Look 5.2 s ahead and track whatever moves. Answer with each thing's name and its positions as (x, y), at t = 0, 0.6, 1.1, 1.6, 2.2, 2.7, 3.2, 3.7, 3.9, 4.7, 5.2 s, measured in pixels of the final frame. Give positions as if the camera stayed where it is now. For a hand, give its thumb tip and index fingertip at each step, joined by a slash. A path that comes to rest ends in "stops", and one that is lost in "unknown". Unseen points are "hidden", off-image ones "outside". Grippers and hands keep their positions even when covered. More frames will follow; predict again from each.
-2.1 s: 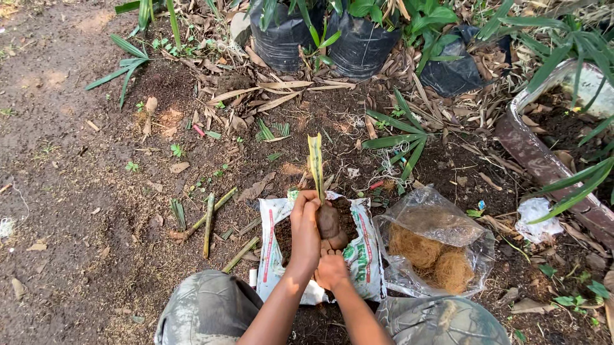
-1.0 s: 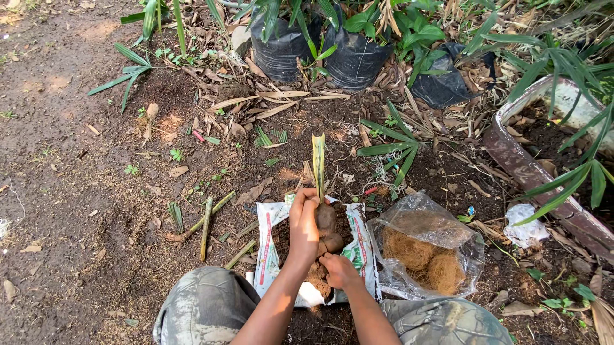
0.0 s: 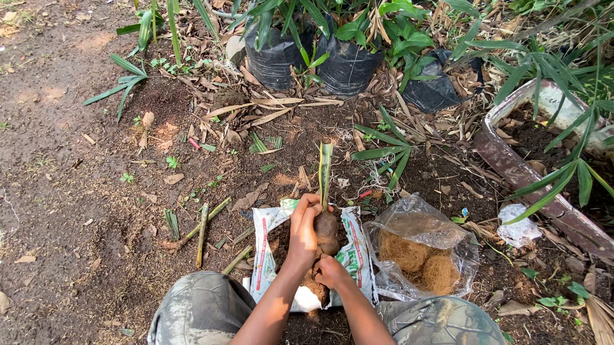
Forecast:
snake plant cutting with clay ball base: (324, 202) (323, 204) (321, 203) (311, 196) (306, 198) (326, 207) (318, 206) (309, 202) (310, 201) (321, 197) (324, 198)
small lump of brown clay: (319, 257) (323, 253) (320, 251) (323, 244) (358, 179) (349, 191) (371, 169) (359, 186) (348, 201) (346, 215) (348, 224)
left hand: (318, 205)/(324, 206) (316, 207)/(323, 207) (313, 205)/(320, 204) (306, 200)/(311, 197) (309, 206)/(317, 205) (334, 218)/(341, 201) (326, 216)/(328, 193) (305, 205)/(323, 202) (306, 213)/(322, 197) (322, 216)/(327, 186) (338, 228)/(330, 189)
right hand: (318, 278)/(315, 267) (321, 258)/(323, 257) (316, 266)/(315, 264) (318, 249)/(316, 247) (355, 183)/(347, 173) (346, 199)/(343, 185) (369, 174)/(369, 161) (357, 196)/(353, 180) (357, 201)/(348, 194) (348, 224)/(349, 209) (342, 234)/(344, 223)

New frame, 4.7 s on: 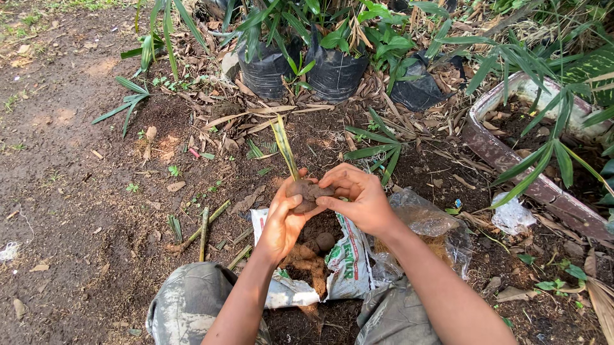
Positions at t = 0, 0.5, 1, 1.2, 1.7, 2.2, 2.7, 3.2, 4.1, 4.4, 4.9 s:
small lump of brown clay: (319, 193) (321, 200) (322, 203) (322, 206) (325, 207) (323, 209) (320, 215) (321, 211) (331, 196) (329, 197) (325, 199)
left hand: (298, 196)/(304, 170) (313, 205)/(308, 174) (313, 209)/(313, 180) (309, 200)/(313, 180) (313, 204)/(315, 184) (309, 209)/(309, 183) (312, 204)/(306, 187) (316, 212)/(302, 186) (299, 205)/(307, 188) (289, 199)/(302, 185) (299, 201)/(299, 183)
right hand: (322, 200)/(321, 187) (316, 209)/(317, 200) (324, 215)/(318, 197) (320, 218)/(316, 201) (321, 219)/(318, 206) (321, 217)/(316, 205) (320, 226)/(316, 210) (318, 218)/(314, 209) (340, 191)/(339, 183) (341, 185)/(342, 177) (305, 222)/(304, 192)

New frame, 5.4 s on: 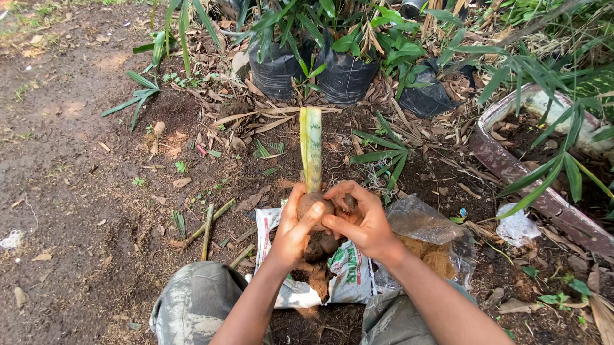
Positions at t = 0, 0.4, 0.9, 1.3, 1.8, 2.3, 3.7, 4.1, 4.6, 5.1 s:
snake plant cutting with clay ball base: (313, 186) (311, 185) (314, 183) (318, 182) (314, 182) (314, 182) (323, 178) (321, 183) (326, 191) (326, 190)
left hand: (318, 205)/(319, 190) (313, 203)/(315, 186) (320, 210)/(322, 189) (324, 218)/(322, 188) (304, 205)/(311, 185) (300, 204)/(311, 184) (319, 217)/(318, 184) (307, 201)/(316, 186) (304, 206)/(323, 196) (324, 217)/(318, 198)
right hand: (325, 217)/(327, 198) (318, 225)/(328, 196) (315, 236)/(314, 192) (320, 233)/(314, 198) (316, 238)/(321, 193) (313, 236)/(318, 195) (319, 233)/(320, 181) (315, 240)/(313, 190) (313, 246)/(309, 200) (315, 241)/(308, 194)

